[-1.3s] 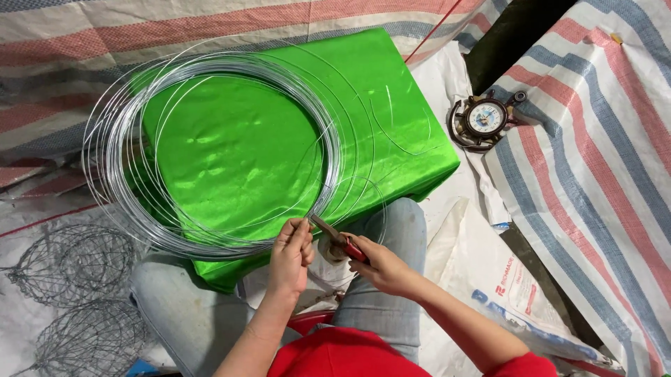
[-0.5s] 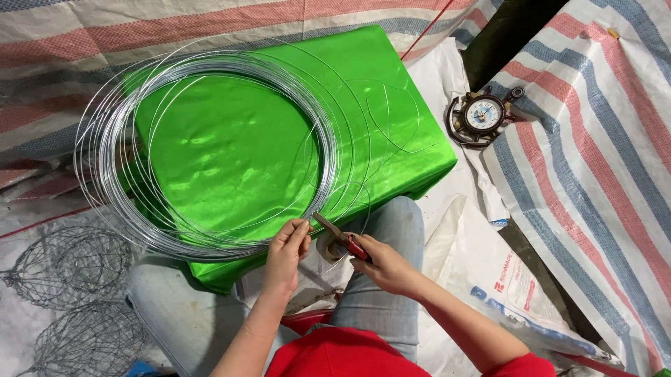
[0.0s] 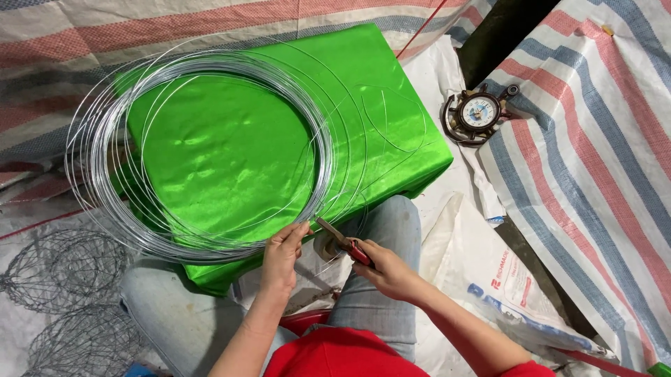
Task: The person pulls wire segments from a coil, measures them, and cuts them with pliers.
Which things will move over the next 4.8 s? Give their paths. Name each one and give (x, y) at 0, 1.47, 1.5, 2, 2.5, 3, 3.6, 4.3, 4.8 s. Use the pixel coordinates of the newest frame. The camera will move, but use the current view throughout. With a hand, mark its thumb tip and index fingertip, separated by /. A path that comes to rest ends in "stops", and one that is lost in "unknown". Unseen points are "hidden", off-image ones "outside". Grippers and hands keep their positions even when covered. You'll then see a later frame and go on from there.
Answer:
red and black pliers: (347, 244) (403, 126) (404, 125) (419, 138) stops
length of thin silver wire: (354, 215) (384, 215) (381, 213) (410, 144) (416, 231) (401, 257) (383, 282) (397, 295) (397, 241)
left hand: (306, 223)/(312, 230) (327, 251)/(337, 255) (329, 250)/(337, 255) (359, 157)/(367, 155) (364, 219)/(381, 206) (351, 244)/(367, 232) (326, 266)/(340, 255) (328, 274)/(347, 262) (336, 250)/(347, 248)
right hand: (352, 267)/(347, 246) (403, 131)/(413, 124) (403, 130)/(412, 122) (472, 101)/(473, 74) (564, 132)/(585, 113) (393, 226)/(407, 192) (404, 287)/(394, 290) (406, 277)/(402, 272) (400, 253)/(403, 244)

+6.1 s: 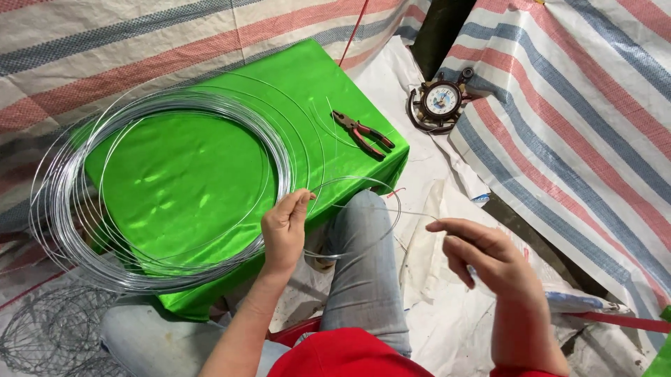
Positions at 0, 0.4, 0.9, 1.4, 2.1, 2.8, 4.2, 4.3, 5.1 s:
length of thin silver wire: (354, 215) (383, 226) (380, 274) (374, 279) (356, 278) (364, 264) (358, 276) (357, 277) (328, 232)
left hand: (306, 196)/(314, 196) (329, 213)/(333, 209) (361, 268)/(362, 261) (333, 274)/(336, 266) (308, 249)/(314, 245) (303, 254)/(329, 250) (311, 256)/(317, 252) (314, 254)/(320, 248) (272, 245)/(289, 243)
right hand: (458, 239)/(436, 228) (489, 202)/(491, 194) (474, 145)/(472, 142) (425, 219)/(421, 218) (420, 258)/(411, 256) (361, 236)/(364, 208) (368, 280)/(350, 256) (369, 274)/(362, 242) (343, 220)/(331, 217)

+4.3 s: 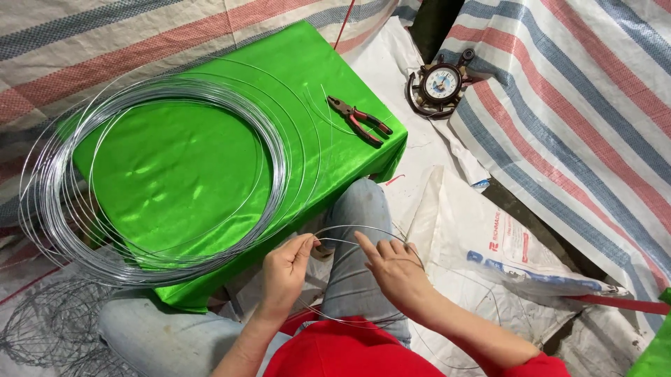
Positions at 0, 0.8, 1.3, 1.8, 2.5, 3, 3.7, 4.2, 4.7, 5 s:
length of thin silver wire: (356, 267) (325, 222) (308, 210) (284, 219) (299, 228) (277, 202) (296, 192) (308, 206) (279, 181) (277, 182)
left hand: (312, 245)/(317, 239) (269, 236)/(286, 234) (237, 230)/(253, 227) (215, 223)/(236, 224) (226, 217)/(245, 227) (210, 227)/(227, 234) (229, 239)/(247, 245) (231, 199)/(249, 206) (180, 165)/(197, 167) (184, 175)/(188, 170)
right hand: (368, 264)/(361, 232) (341, 210)/(328, 208) (287, 192)/(282, 195) (269, 214)/(265, 211) (301, 215)/(296, 213) (319, 193)/(313, 177) (309, 121)/(307, 133) (406, 180)/(361, 164) (393, 171)/(374, 163) (407, 148)/(386, 146)

